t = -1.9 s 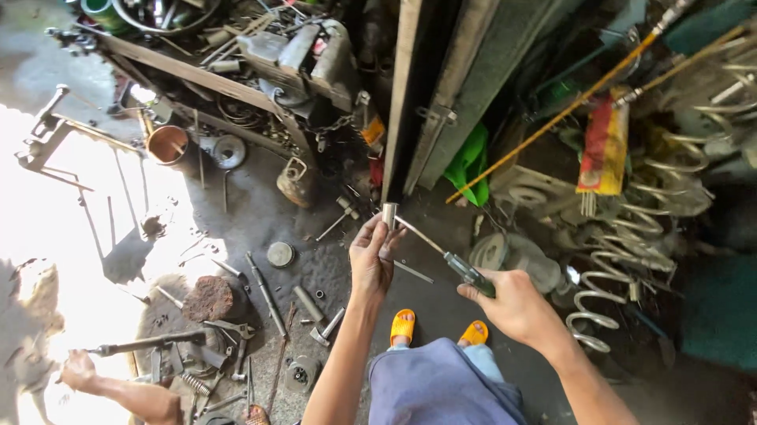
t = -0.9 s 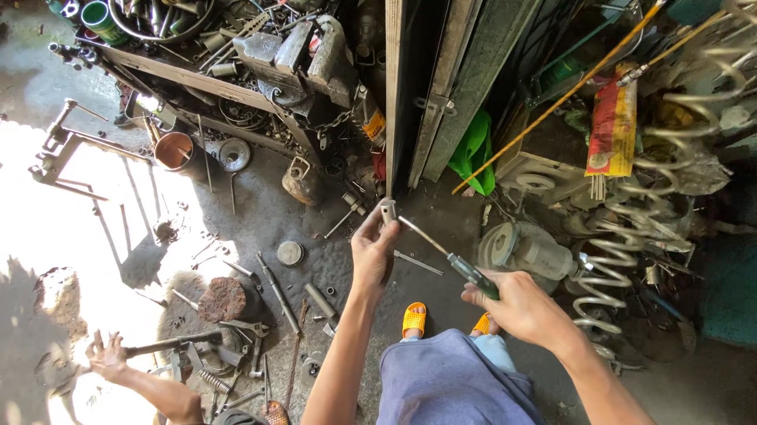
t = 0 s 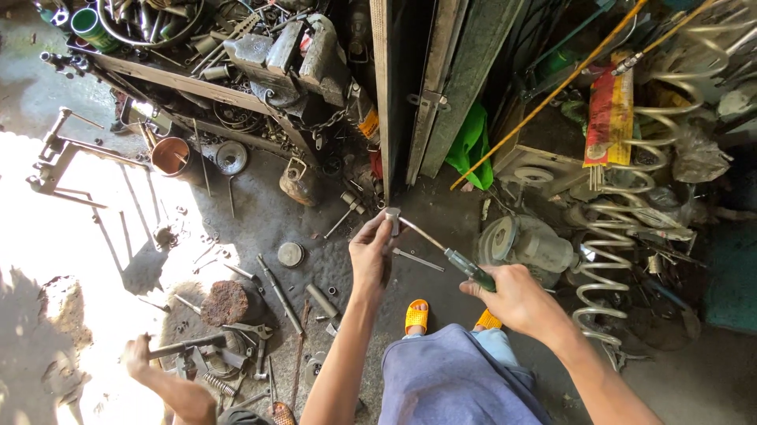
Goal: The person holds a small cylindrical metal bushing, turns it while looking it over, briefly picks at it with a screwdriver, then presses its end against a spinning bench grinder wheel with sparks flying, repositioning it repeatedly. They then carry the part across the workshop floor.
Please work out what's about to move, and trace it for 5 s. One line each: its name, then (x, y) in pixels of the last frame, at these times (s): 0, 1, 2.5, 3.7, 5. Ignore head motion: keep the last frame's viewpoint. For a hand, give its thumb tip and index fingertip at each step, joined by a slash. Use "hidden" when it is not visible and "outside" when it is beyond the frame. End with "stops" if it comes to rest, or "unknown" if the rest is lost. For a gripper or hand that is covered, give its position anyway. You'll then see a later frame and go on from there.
small cylindrical metal bushing: (392, 221) (391, 222) (391, 213) (508, 243) hidden
left hand: (384, 222)/(388, 211) (382, 221)/(389, 212) (380, 208)/(392, 200) (491, 257)/(495, 229) unknown
right hand: (463, 287)/(477, 275) (460, 286)/(485, 288) (455, 279)/(462, 274) (537, 273)/(540, 218) unknown

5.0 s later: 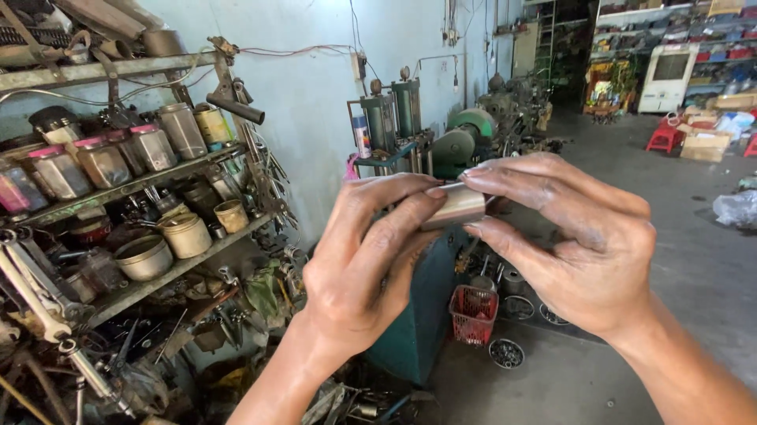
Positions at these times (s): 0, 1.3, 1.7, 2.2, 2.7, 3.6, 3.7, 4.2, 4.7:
small cylindrical metal bushing: (453, 204) (534, 318) (533, 290) (459, 278) (447, 269) (464, 238) (463, 215) (469, 199) (480, 182)
thin metal pick rod: hidden hidden hidden hidden (427, 181) (451, 179) (454, 178) (475, 176) (489, 174)
left hand: (433, 226)/(431, 192) (515, 314)/(531, 318) (524, 289)/(531, 289) (453, 279)/(457, 281) (442, 269)/(443, 273) (468, 235)/(463, 241) (461, 215)/(459, 218) (473, 200)/(467, 202) (488, 185)/(477, 185)
right hand: (472, 226)/(480, 174) (550, 304)/(541, 307) (551, 282)/(545, 282) (482, 228)/(481, 230) (445, 186)/(444, 186) (455, 167)/(455, 166) (469, 170)/(468, 169) (482, 182)/(478, 181) (491, 184)/(488, 183)

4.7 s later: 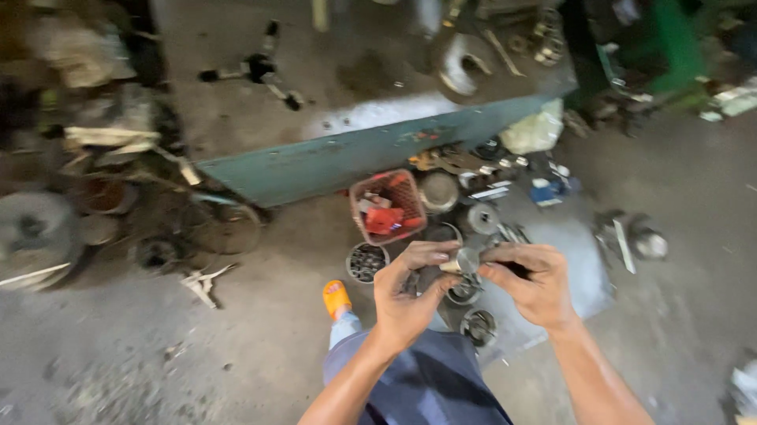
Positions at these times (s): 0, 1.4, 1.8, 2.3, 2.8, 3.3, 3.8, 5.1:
small cylindrical metal bushing: (459, 261) (575, 292) (565, 304) (566, 308) (519, 287) (536, 309) (552, 284) (574, 305)
thin metal pick rod: (497, 267) (619, 306) (613, 309) (616, 314) (657, 321) (567, 318) (599, 291) (594, 305)
left hand: (461, 280)/(443, 261) (575, 319)/(573, 277) (560, 323)/(565, 286) (558, 323)/(568, 291) (523, 304)/(517, 269) (530, 324)/(544, 287) (550, 334)/(565, 260) (571, 336)/(582, 285)
right hand: (484, 267)/(485, 260) (615, 312)/(615, 301) (602, 323)/(597, 307) (607, 326)/(607, 314) (653, 319)/(655, 306) (573, 330)/(567, 309) (587, 296)/(590, 288) (602, 313)/(607, 307)

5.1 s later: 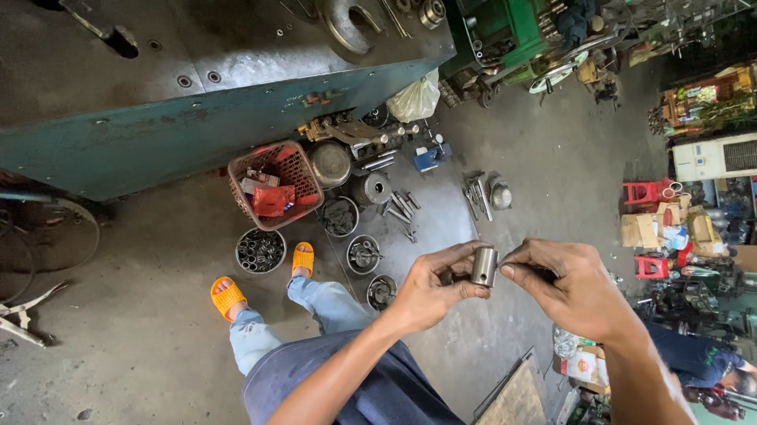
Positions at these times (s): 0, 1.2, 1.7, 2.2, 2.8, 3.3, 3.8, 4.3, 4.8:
small cylindrical metal bushing: (484, 267) (461, 259) (448, 238) (411, 190) (361, 225) (337, 284) (107, 333) outside outside
thin metal pick rod: (509, 266) (484, 257) (469, 236) hidden hidden hidden hidden hidden hidden
left hand: (485, 295)/(487, 247) (464, 284)/(465, 239) (452, 262)/(450, 225) (414, 212)/(413, 174) (374, 235)/(351, 221) (343, 304)/(322, 287) unknown
right hand: (510, 270)/(512, 264) (486, 257)/(486, 252) (472, 239)/(472, 234) (537, 156)/(532, 162) (385, 14)/(391, 4) (355, 284)/(332, 266) unknown

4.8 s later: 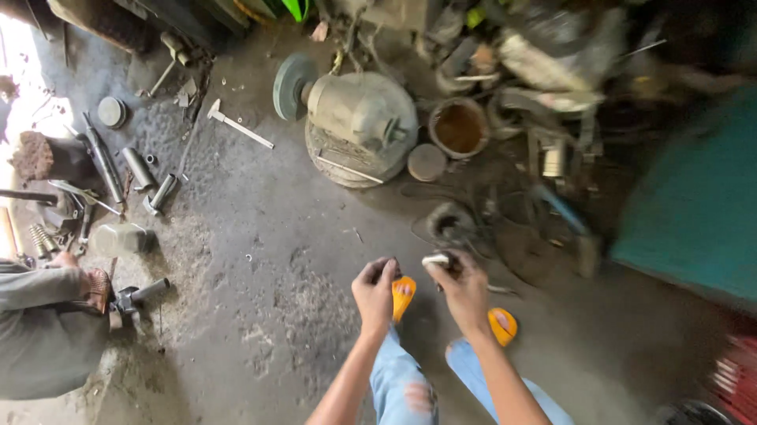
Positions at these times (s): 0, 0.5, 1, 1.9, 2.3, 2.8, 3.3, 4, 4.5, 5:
small cylindrical metal bushing: (436, 261) (406, 194) (418, 190) (422, 175) (421, 173) (420, 172) (420, 170) stops
left hand: (388, 261)/(391, 260) (359, 150)/(352, 150) (403, 189)/(401, 185) (423, 181)/(418, 176) (423, 180)/(417, 176) (418, 177)/(417, 176) (422, 176)/(419, 173) (425, 173)/(422, 171) (420, 171)/(423, 170) (419, 170)/(421, 170)
right hand: (429, 265)/(434, 255) (404, 199)/(407, 188) (413, 193)/(422, 184) (430, 178)/(424, 176) (430, 177)/(423, 179) (428, 176)/(424, 174) (428, 175)/(426, 171) stops

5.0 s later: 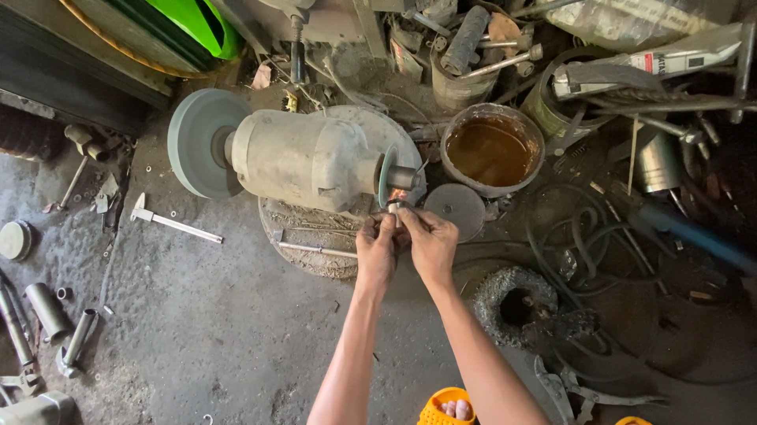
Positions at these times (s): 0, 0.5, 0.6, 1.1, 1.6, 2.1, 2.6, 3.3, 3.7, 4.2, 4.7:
small cylindrical metal bushing: (394, 209) (394, 210) (395, 209) (397, 210) (400, 211) (400, 208) (404, 212) (399, 211) (409, 215) (401, 209) (399, 209)
left hand: (390, 217)/(394, 215) (399, 219)/(392, 216) (394, 218)/(391, 216) (402, 220)/(397, 214) (392, 217)/(399, 215) (400, 217)/(395, 215) (408, 221)/(401, 214) (393, 218)/(402, 216) (411, 225)/(409, 218) (399, 219)/(394, 215) (401, 216)/(400, 211)
right hand: (404, 213)/(401, 208) (407, 213)/(401, 211) (407, 212)/(401, 210) (410, 214)/(409, 205) (405, 213)/(406, 206) (411, 210)/(406, 205) (416, 216)/(412, 208) (407, 216)/(409, 206) (423, 221)/(418, 224) (414, 211)/(406, 211) (413, 212)/(411, 205)

